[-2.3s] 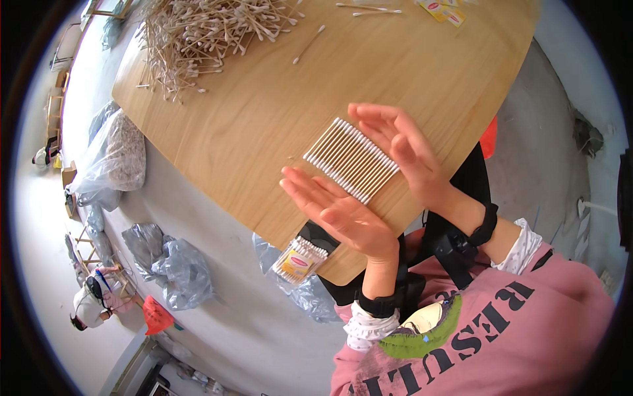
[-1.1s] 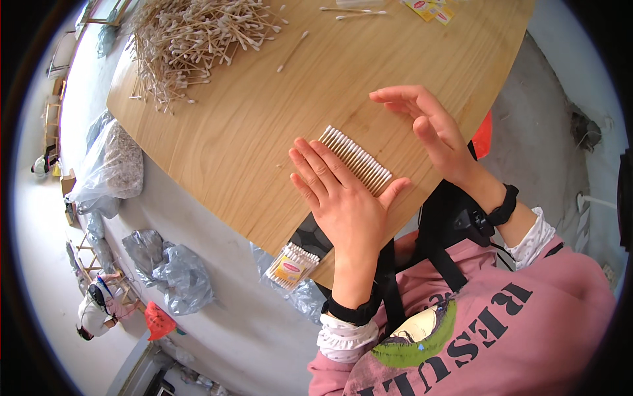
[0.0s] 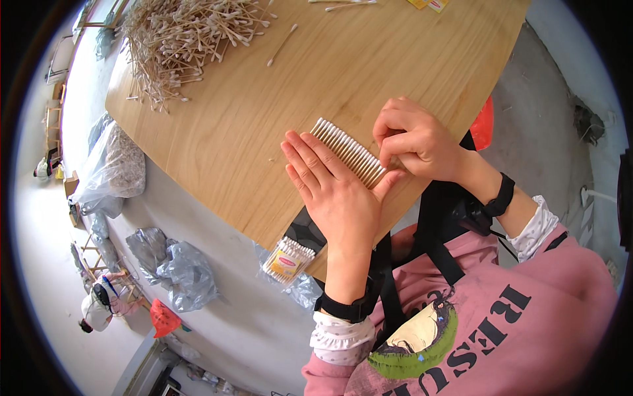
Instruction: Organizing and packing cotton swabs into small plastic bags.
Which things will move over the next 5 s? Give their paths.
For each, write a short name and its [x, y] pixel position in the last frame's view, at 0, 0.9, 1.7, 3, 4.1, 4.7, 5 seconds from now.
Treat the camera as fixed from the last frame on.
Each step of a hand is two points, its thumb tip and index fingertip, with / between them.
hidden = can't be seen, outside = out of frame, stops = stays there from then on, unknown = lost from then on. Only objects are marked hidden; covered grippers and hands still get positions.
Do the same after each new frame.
right hand: [394, 154]/[396, 162] [395, 153]/[393, 162] [394, 149]/[390, 157] [386, 146]/[380, 150] [375, 134]/[368, 142] [371, 135]/[367, 139] [355, 138]/[353, 136]

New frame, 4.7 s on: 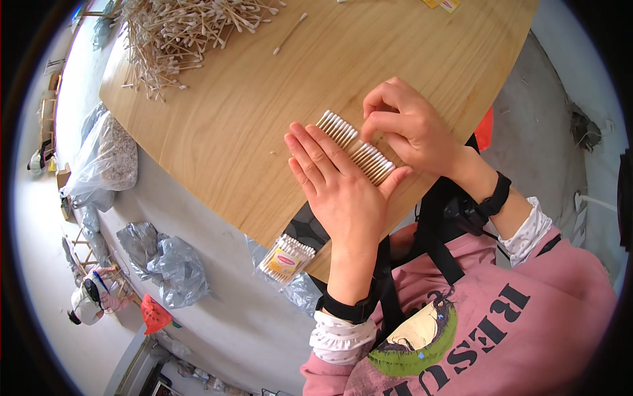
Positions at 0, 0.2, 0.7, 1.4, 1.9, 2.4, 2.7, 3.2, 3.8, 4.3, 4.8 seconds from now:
row of cotton swabs: [332, 134] [330, 133] [301, 108] stops
row of cotton swabs: [369, 165] [369, 165] [371, 164] [354, 177] [350, 186] [328, 206] [325, 209] [310, 226] hidden hidden hidden
small labeled bag of cotton swabs: [287, 258] [287, 258] [287, 258] [287, 258] [287, 258] [287, 258] [287, 258] [300, 243] [300, 244] [293, 247] [291, 258]
left hand: [409, 168]/[307, 128] [409, 169]/[308, 128] [422, 191]/[339, 149] [320, 217]/[281, 177] [311, 234]/[278, 194] [288, 247]/[266, 205] [287, 248]/[263, 207] [254, 238]/[284, 245] [254, 242]/[285, 244] [261, 235]/[280, 234] [314, 258]/[285, 238]
right hand: [378, 132]/[375, 136] [361, 135]/[361, 133] [346, 89]/[342, 83] [372, 138]/[347, 118] [335, 152]/[305, 124] [310, 180]/[279, 156] [309, 178]/[277, 153] [290, 205]/[262, 182] [284, 217]/[254, 196] [262, 241]/[241, 214] [285, 252]/[264, 215]

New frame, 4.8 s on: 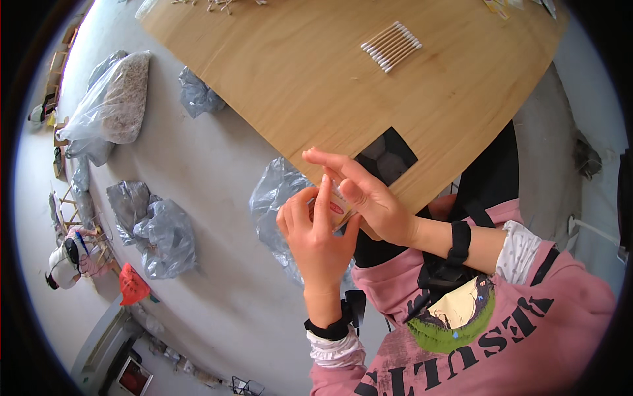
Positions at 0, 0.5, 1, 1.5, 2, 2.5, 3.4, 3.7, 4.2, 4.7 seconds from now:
small labeled bag of cotton swabs: [336, 204] [319, 220] [403, 186] [425, 162] [413, 164] [414, 163] [410, 160] [413, 158] [411, 162] [415, 171]
left hand: [350, 214]/[329, 183] [326, 223]/[301, 211] [403, 186]/[390, 173] [419, 155]/[414, 143] [410, 169]/[400, 154] [396, 166]/[392, 149] [401, 168]/[390, 149] [400, 165]/[392, 148] [395, 167]/[391, 150] [404, 178]/[405, 161]
right hand: [353, 179]/[316, 150] [399, 169]/[372, 142] [430, 167]/[380, 151] [429, 146]/[397, 133] [425, 163]/[387, 140] [423, 156]/[388, 142] [421, 164]/[386, 141] [416, 168]/[383, 140] [425, 177]/[382, 147] [422, 189]/[375, 156]

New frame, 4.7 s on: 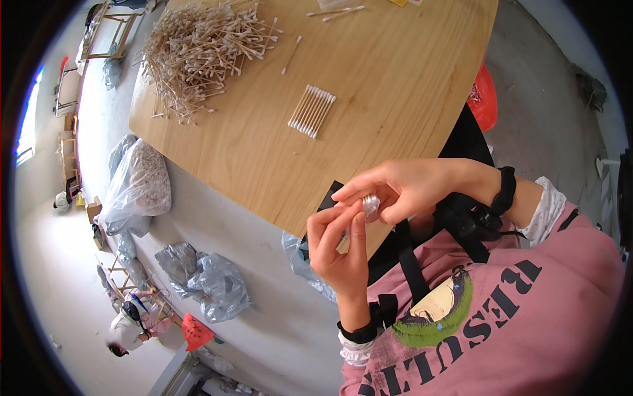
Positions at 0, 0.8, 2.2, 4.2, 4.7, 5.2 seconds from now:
small labeled bag of cotton swabs: [368, 207] [359, 199] [366, 192] [385, 214] [412, 303] [413, 304]
left hand: [361, 214]/[354, 204] [359, 205]/[351, 194] [362, 207]/[359, 198] [392, 223]/[373, 206] [423, 318]/[378, 292] [409, 323]/[366, 346]
right hand: [382, 218]/[337, 201] [372, 199]/[364, 198] [386, 186]/[382, 190] [413, 184]/[411, 186] [422, 280]/[423, 268] [398, 273]/[402, 280]

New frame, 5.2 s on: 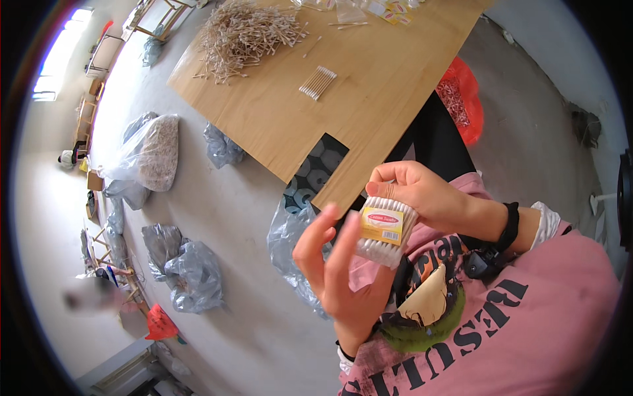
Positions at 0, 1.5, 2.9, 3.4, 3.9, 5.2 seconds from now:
small labeled bag of cotton swabs: [385, 230] [350, 155] [347, 166] [353, 170] [350, 181] [357, 133]
left hand: [379, 239]/[328, 212] [329, 178]/[308, 158] [298, 197]/[320, 160] [288, 207]/[310, 174] [291, 207]/[303, 193] [360, 154]/[349, 135]
right hand: [368, 185]/[373, 201] [364, 169]/[352, 165] [359, 187]/[364, 166] [355, 189]/[360, 167] [355, 201]/[343, 157] [369, 136]/[359, 127]

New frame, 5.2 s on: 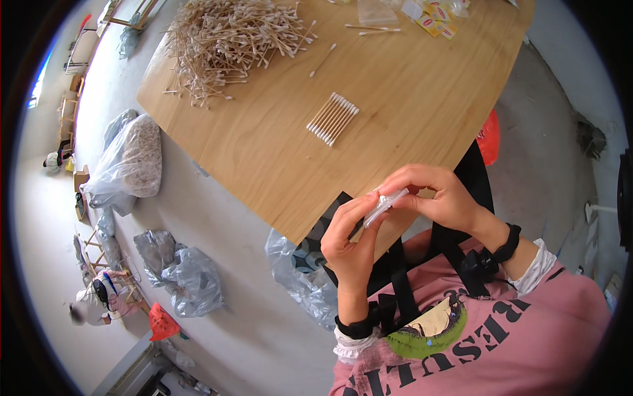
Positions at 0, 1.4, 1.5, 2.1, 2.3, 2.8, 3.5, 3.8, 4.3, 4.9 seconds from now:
small labeled bag of cotton swabs: [385, 206] [398, 140] [413, 107] outside outside hidden hidden hidden hidden hidden
empty clear plastic bag: hidden hidden hidden hidden [434, 6] [372, 251] [312, 307] [316, 341] [325, 352] [339, 353]
left hand: [380, 214]/[371, 195] [346, 218]/[349, 202] [344, 220]/[349, 204] [392, 216]/[395, 209] [391, 220]/[391, 209] [359, 248]/[363, 246] [319, 327]/[316, 316] [318, 331]/[324, 331] [332, 345]/[336, 347] [347, 359]/[338, 356]
right hand: [397, 204]/[386, 192] [414, 138]/[408, 137] [429, 97]/[423, 98] outside [451, 25]/[455, 12] [383, 258]/[371, 220] [332, 303]/[315, 290] [332, 350]/[324, 341] [339, 359]/[341, 346] [343, 346]/[339, 342]

